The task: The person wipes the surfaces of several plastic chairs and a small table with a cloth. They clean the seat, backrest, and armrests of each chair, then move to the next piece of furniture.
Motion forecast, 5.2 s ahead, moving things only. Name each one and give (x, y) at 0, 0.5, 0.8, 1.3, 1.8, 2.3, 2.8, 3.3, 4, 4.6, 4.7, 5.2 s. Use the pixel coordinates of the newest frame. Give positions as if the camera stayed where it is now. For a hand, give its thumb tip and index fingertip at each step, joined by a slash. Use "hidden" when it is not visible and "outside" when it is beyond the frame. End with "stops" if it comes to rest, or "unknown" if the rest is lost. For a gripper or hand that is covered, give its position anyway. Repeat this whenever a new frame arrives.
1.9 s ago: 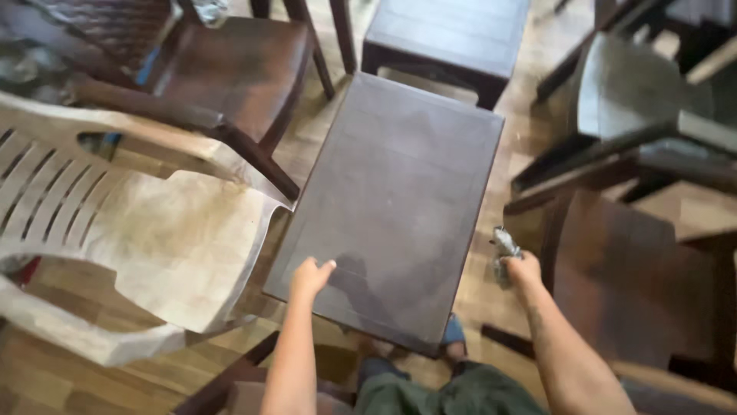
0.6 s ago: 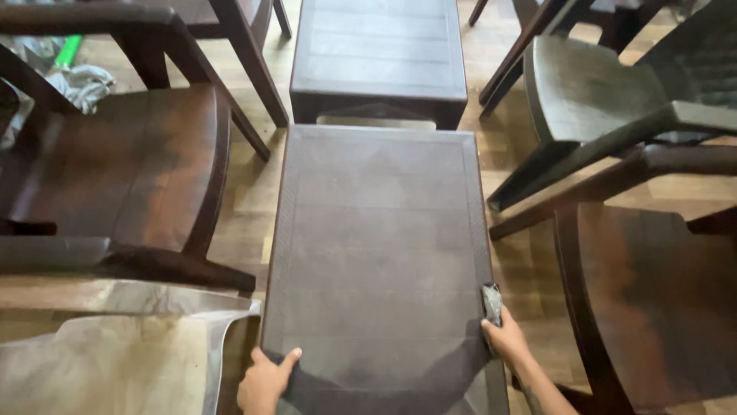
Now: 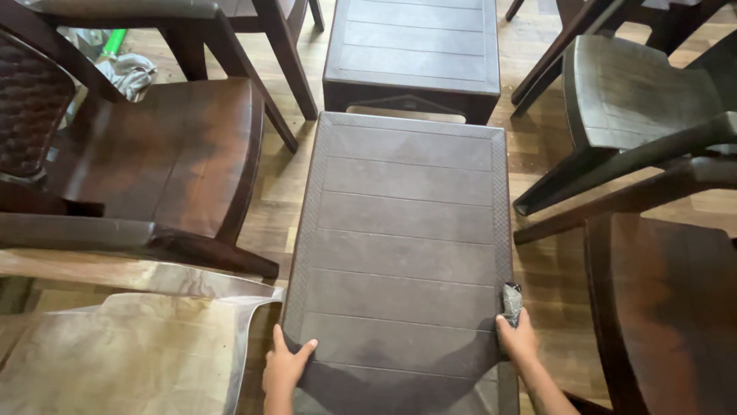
grey checked cloth: (511, 303) (488, 325) (460, 295) (429, 272) (419, 268) (457, 306) (452, 311) (475, 311) (515, 350) (629, 347) (668, 329) outside
dark brown plastic table: (403, 265) (390, 261) (440, 139) stops
brown plastic armchair: outside outside outside outside outside (320, 397) (326, 403) (331, 404) (288, 389) (335, 390) (326, 370) (326, 370)
left hand: (315, 343)/(272, 325) (311, 349)/(269, 335) (338, 378)/(308, 378) (408, 408)/outside (468, 396)/outside (493, 410)/outside (483, 408)/outside (480, 413)/(442, 414) outside outside (520, 400)/(475, 388) (637, 250)/(600, 258)
right hand: (495, 312)/(510, 300) (501, 339)/(502, 316) (470, 308)/(462, 286) (444, 277)/(424, 267) (435, 257)/(410, 254) (472, 279)/(439, 293) (468, 289)/(433, 297) (484, 288)/(451, 291) (529, 373)/(515, 350) (643, 363)/(626, 337) (676, 340)/(659, 319) outside

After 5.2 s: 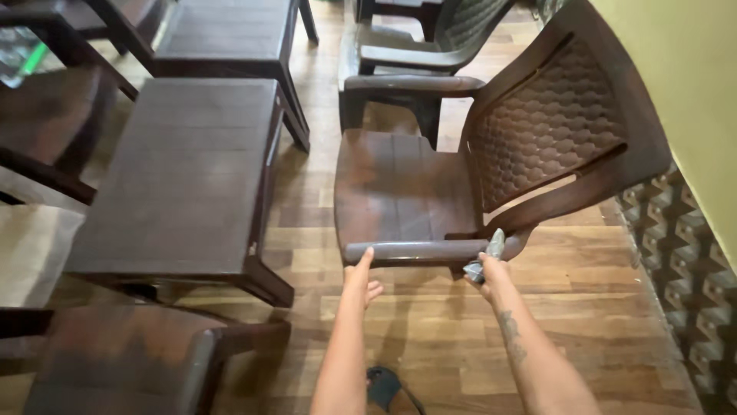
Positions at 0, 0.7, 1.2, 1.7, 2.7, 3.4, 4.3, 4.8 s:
grey checked cloth: (487, 256) (477, 264) (283, 319) outside outside outside outside outside
beige plastic armchair: (29, 254) (29, 254) (29, 254) (29, 254) (29, 254) (29, 254) outside outside
left hand: (370, 252)/(361, 263) (353, 269)/(333, 273) (276, 338)/(266, 323) outside outside outside outside outside
right hand: (479, 252)/(477, 254) (470, 268)/(468, 265) (284, 335)/(276, 323) outside outside outside outside outside

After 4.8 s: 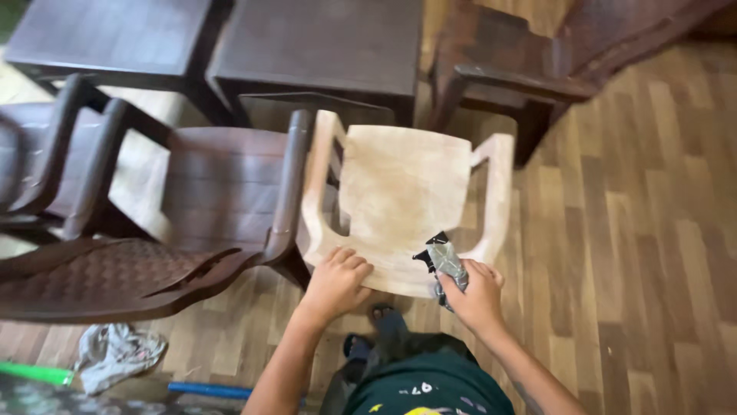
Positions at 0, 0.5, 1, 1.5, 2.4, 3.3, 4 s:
grey checked cloth: (444, 265) (367, 262) (317, 273) (379, 255) (148, 236) (35, 244) (91, 229)
beige plastic armchair: (401, 207) (482, 199) stops
brown plastic armchair: (201, 213) (201, 213) (266, 226) (314, 201) (373, 193) stops
brown plastic armchair: (23, 167) (23, 167) (23, 167) (23, 167) (23, 167) (99, 179) (125, 161)
left hand: (365, 287)/(366, 271) (331, 290)/(326, 263) (276, 290)/(261, 273) (281, 254)/(257, 266) (130, 244)/(126, 218) outside (33, 235)/(13, 205)
right hand: (439, 275)/(451, 270) (361, 267)/(361, 260) (326, 285)/(322, 257) (391, 265)/(395, 243) (165, 247)/(157, 215) (54, 252)/(26, 225) (108, 238)/(83, 213)

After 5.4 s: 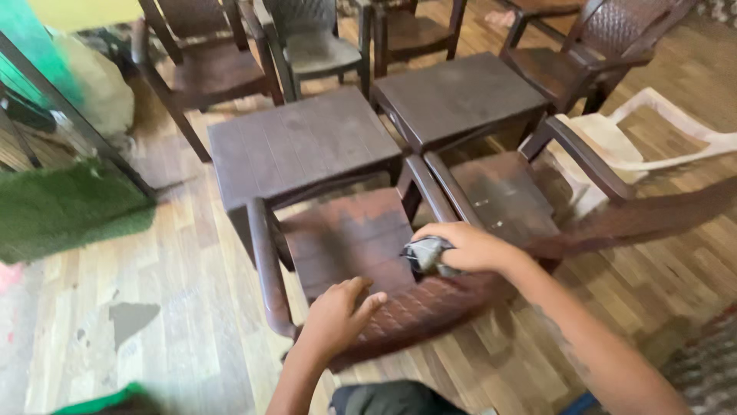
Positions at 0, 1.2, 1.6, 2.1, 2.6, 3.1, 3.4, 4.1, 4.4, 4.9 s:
grey checked cloth: (427, 255) (268, 197) (260, 200) (260, 221) (267, 223) (270, 225) (249, 222) (208, 186) (195, 193) (187, 196)
dark brown plastic table: (302, 144) (302, 144) (302, 144) (302, 144) (301, 140) (294, 144) (283, 137) (244, 106) stops
brown plastic armchair: (363, 265) (349, 257) stops
left hand: (382, 292)/(366, 283) (193, 195)/(199, 204) (191, 163)/(193, 172) (222, 169)/(234, 153) (232, 164)/(240, 147) (231, 164)/(240, 147) (226, 167)/(238, 149) (156, 170)/(164, 171) (131, 176)/(143, 183) (95, 203)/(108, 213)
right hand: (448, 258)/(417, 242) (265, 191)/(267, 192) (261, 195)/(263, 196) (260, 221)/(269, 228) (264, 223)/(281, 230) (270, 225)/(278, 230) (253, 219)/(261, 217) (210, 179)/(218, 181) (197, 185)/(203, 187) (187, 188)/(192, 190)

